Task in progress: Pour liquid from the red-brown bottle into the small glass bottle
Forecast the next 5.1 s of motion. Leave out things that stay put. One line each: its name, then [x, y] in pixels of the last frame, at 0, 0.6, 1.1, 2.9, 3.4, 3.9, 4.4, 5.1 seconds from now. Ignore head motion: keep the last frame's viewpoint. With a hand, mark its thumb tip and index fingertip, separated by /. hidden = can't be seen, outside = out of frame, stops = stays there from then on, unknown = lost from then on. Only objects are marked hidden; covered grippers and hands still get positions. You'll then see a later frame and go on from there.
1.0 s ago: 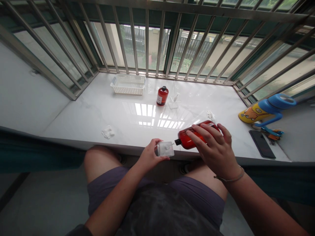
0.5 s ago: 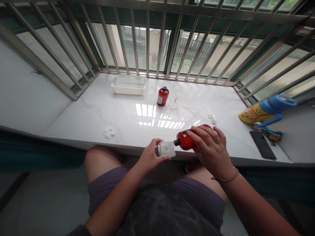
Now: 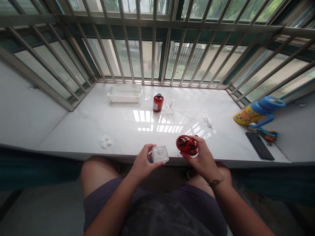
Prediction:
large red-brown bottle: [188, 145] [216, 126] [206, 124] [223, 138] [220, 137] stops
small square glass bottle: [160, 155] [135, 128] stops
crumpled white tissue: [105, 142] [105, 142] [105, 142] [137, 147] [140, 149] [157, 148] [176, 149] [189, 147]
left hand: [164, 164]/[155, 147] [139, 133]/[130, 124] [135, 127]/[128, 119] [135, 151]/[137, 150] [138, 149]/[141, 148] [155, 149]/[158, 146] [171, 152]/[176, 147] [183, 149]/[187, 150]
right hand: [184, 151]/[190, 137] [208, 129]/[221, 122] [200, 127]/[210, 120] [211, 138]/[232, 136] unknown

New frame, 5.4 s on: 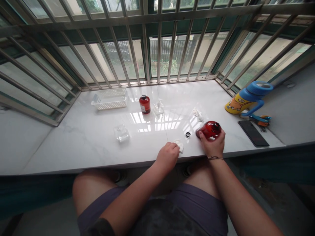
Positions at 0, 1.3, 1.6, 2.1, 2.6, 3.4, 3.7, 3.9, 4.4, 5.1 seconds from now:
crumpled white tissue: [180, 146] [136, 143] [139, 142] [155, 141] [175, 139] [169, 156] [157, 152] [156, 149] [157, 149] [134, 130]
left hand: [177, 152]/[179, 152] [131, 146]/[134, 141] [136, 143]/[139, 139] [153, 143]/[158, 140] [174, 141]/[179, 139] [166, 160]/[171, 160] [150, 150]/[154, 150] [152, 150]/[152, 147] [153, 146]/[152, 147] [135, 137]/[136, 130]

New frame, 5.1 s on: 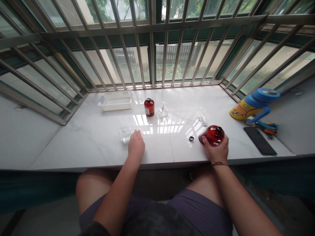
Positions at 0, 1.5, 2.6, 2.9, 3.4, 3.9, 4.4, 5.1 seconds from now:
small square glass bottle: [125, 134] [125, 134] [125, 134] [125, 134] [125, 134] [125, 134] [131, 134] [143, 142]
crumpled white tissue: [138, 132] [168, 121] [170, 169] [141, 156] [105, 151] stops
left hand: [139, 139]/[140, 132] [164, 128]/[171, 127] [168, 169]/[172, 165] [139, 159]/[140, 153] [106, 152]/[105, 151] [126, 142]/[115, 132] [136, 137]/[129, 129] [149, 149]/[143, 133]

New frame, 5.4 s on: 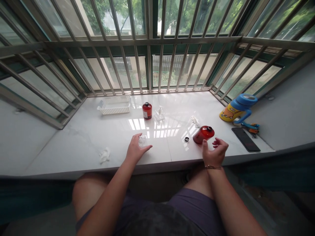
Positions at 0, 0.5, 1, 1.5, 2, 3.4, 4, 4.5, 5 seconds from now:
small black cap: [187, 139] [186, 139] [152, 142] [142, 140] stops
left hand: [150, 145]/[142, 134] [149, 145]/[141, 133] [149, 146]/[142, 133] [146, 146]/[142, 133] [147, 149]/[141, 134] [145, 147]/[141, 135] stops
right hand: [203, 141]/[215, 137] [185, 140]/[188, 139] [152, 145]/[153, 141] [142, 144]/[141, 141] [141, 145]/[137, 143] [141, 145]/[141, 149] [143, 148]/[139, 145] [144, 150]/[138, 148] [142, 146]/[140, 147]

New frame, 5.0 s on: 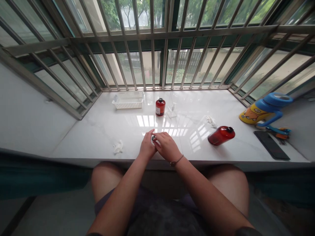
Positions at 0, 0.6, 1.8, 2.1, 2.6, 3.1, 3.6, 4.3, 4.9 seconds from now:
small square glass bottle: [154, 140] [155, 141] [155, 141] [155, 140] [154, 142] [153, 141] [158, 142] [187, 120] [188, 119]
small black cap: [154, 138] [154, 139] [154, 138] [154, 138] [156, 138] [156, 137] [159, 136] [190, 113] [190, 113]
left hand: [155, 142]/[154, 130] [155, 142]/[154, 130] [154, 142]/[154, 130] [154, 142]/[153, 129] [156, 148]/[148, 134] [157, 146]/[151, 132] [136, 166]/[137, 161] [164, 187]/[163, 189] [159, 179]/[159, 182]
right hand: [155, 141]/[153, 142] [155, 142]/[154, 135] [154, 141]/[153, 135] [153, 141]/[154, 136] [156, 140]/[155, 133] [155, 139]/[153, 135] [158, 139]/[158, 136] [188, 114]/[189, 110] [181, 148]/[182, 147]

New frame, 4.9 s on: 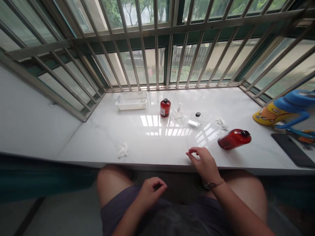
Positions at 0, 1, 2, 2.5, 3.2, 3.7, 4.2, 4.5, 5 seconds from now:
crumpled white tissue: [123, 150] [137, 131] [155, 146] [144, 139] [166, 158] [133, 139] [160, 129] [180, 144] [139, 129]
left hand: [165, 185]/[165, 188] [137, 135]/[137, 133] [151, 145]/[152, 143] [144, 144]/[144, 138] [163, 156]/[165, 155] [132, 141]/[131, 137] [159, 136]/[163, 130] [177, 151]/[183, 145] [139, 131]/[140, 127]

